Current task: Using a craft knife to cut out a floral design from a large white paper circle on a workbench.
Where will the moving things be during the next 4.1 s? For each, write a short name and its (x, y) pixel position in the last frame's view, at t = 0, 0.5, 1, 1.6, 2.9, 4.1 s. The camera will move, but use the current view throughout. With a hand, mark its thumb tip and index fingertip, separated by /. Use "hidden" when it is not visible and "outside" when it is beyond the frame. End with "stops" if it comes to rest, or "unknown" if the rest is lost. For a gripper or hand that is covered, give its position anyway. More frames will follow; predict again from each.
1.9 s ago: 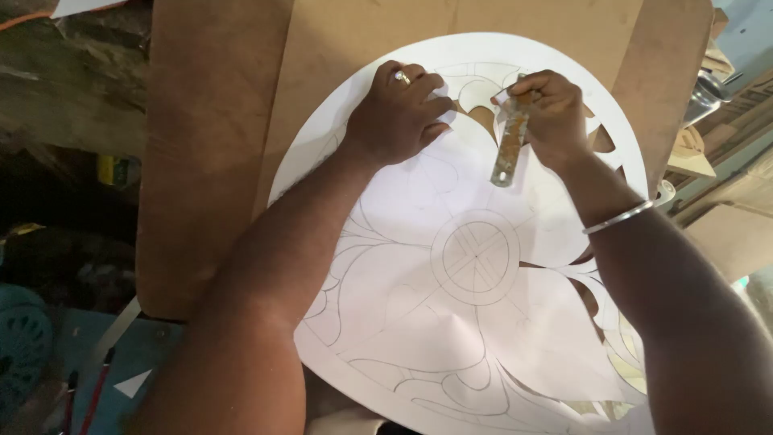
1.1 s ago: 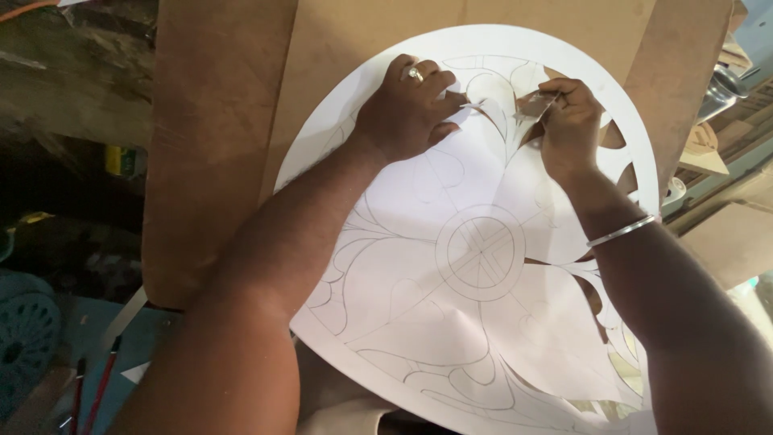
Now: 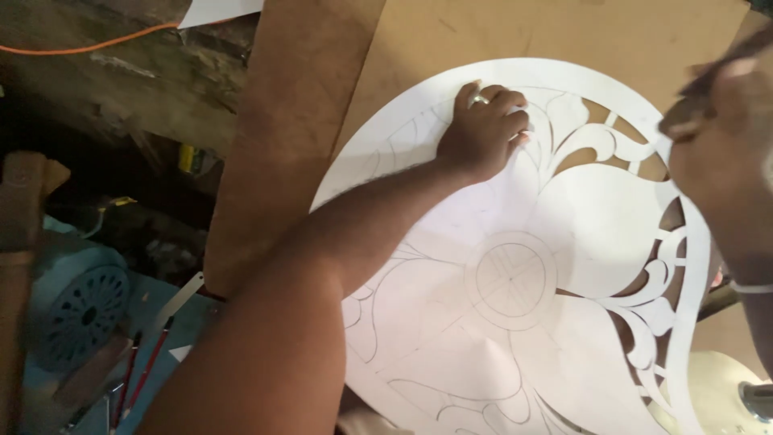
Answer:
metal craft knife: (725, 66) (697, 73) (614, 120) (595, 113) (583, 110) (589, 109)
right hand: (740, 92)/(707, 95) (638, 111)/(640, 120) (559, 132)/(561, 128) (553, 130)/(552, 133) (547, 130)/(548, 135) (550, 136)/(553, 141)

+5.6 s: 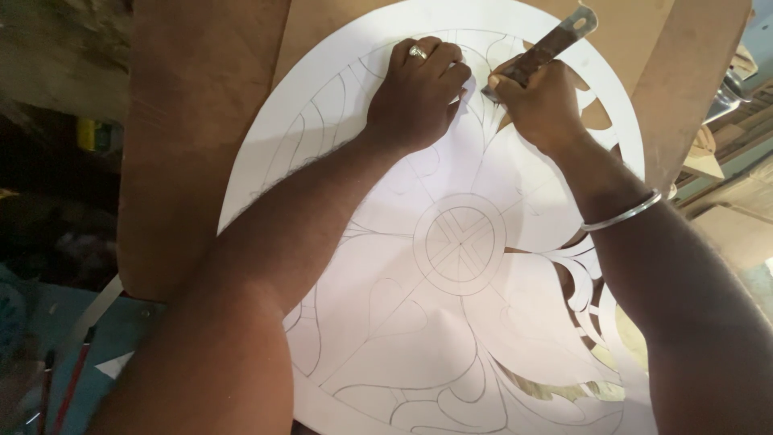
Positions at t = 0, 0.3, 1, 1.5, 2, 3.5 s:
metal craft knife: (540, 53) (530, 52) (532, 61) (532, 67) (532, 74) (532, 95)
right hand: (493, 82)/(495, 85) (490, 83)/(493, 87) (493, 94)/(493, 98) (494, 98)/(492, 105) (492, 104)/(492, 110) (491, 117)/(491, 125)

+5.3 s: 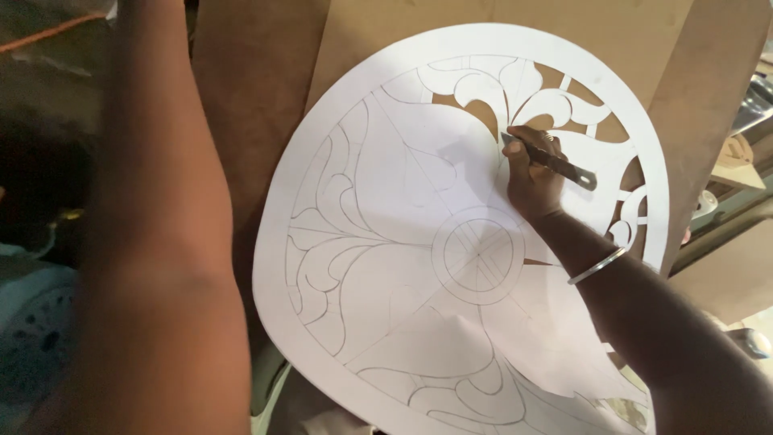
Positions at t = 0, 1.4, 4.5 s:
metal craft knife: (551, 161) (767, 276) (701, 296)
large white paper circle with floral design: (477, 255) (471, 259) (561, 165)
right hand: (512, 142)/(512, 132) (693, 283)/(682, 276) (700, 283)/(681, 274)

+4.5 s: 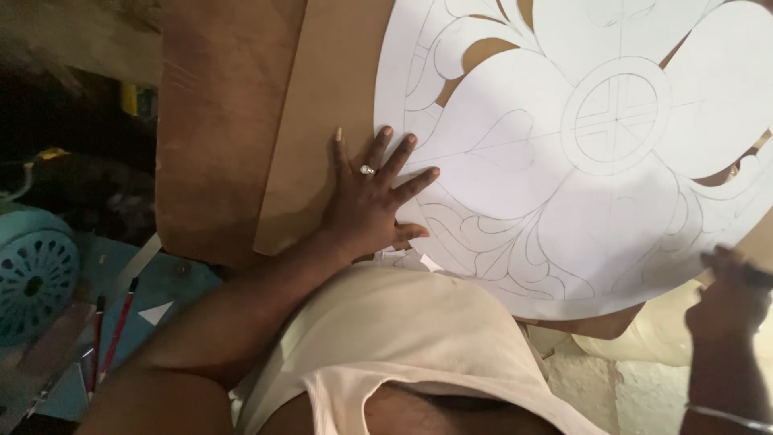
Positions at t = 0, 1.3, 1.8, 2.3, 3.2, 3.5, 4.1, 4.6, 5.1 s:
metal craft knife: (743, 271) hidden hidden hidden (636, 131) (615, 132) (611, 132) (609, 134) (603, 124)
large white paper circle with floral design: (616, 118) (681, 59) (543, 84) (532, 80) (521, 82) stops
left hand: (421, 236)/(437, 171) (439, 187)/(445, 133) (454, 201)/(464, 145) (480, 208)/(498, 151) (503, 186)/(530, 115) (506, 187)/(536, 110) (504, 194)/(539, 111) stops

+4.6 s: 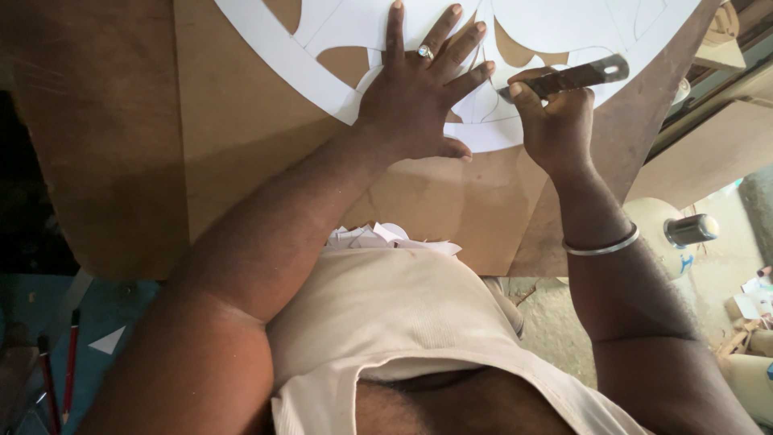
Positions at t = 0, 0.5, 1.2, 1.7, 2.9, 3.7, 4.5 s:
metal craft knife: (564, 80) (557, 70) (559, 71) (561, 80) (561, 103) (560, 114) (559, 118)
right hand: (514, 86)/(516, 86) (512, 81)/(512, 80) (513, 83)/(513, 85) (513, 89)/(510, 90) (511, 105)/(498, 117) (509, 113)/(498, 122) (509, 115)/(499, 123)

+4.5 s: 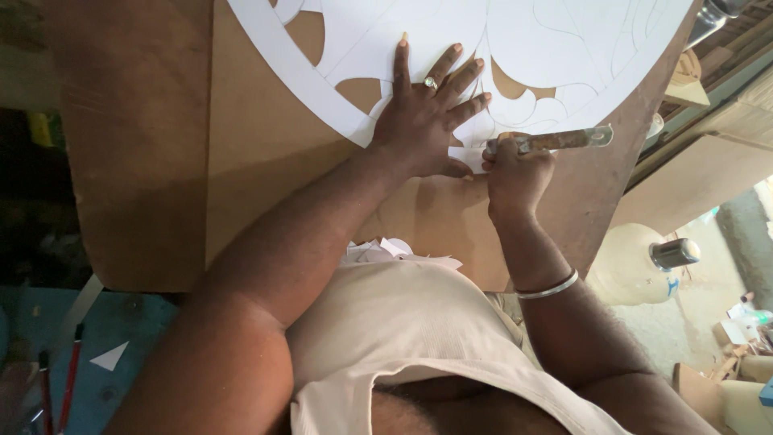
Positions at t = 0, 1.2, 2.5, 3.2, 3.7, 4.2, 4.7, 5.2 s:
metal craft knife: (550, 141) (546, 144) (600, 168) (526, 194) (469, 194) (526, 127) (518, 116) (536, 121)
large white paper circle with floral design: (469, 42) (469, 42) (469, 42) (493, 36) (485, 29) (472, 38) stops
left hand: (466, 177)/(487, 95) (469, 181)/(487, 95) (439, 178)/(466, 103) (408, 179)/(454, 95) (432, 107)/(437, 38) (442, 118)/(441, 42) (443, 120)/(441, 42) (441, 112)/(441, 44)
right hand: (503, 138)/(494, 145) (498, 144)/(490, 147) (551, 152)/(552, 144) (523, 166)/(525, 148) (470, 162)/(470, 138) (488, 117)/(481, 110) (479, 111)/(476, 119) (499, 114)/(495, 118)

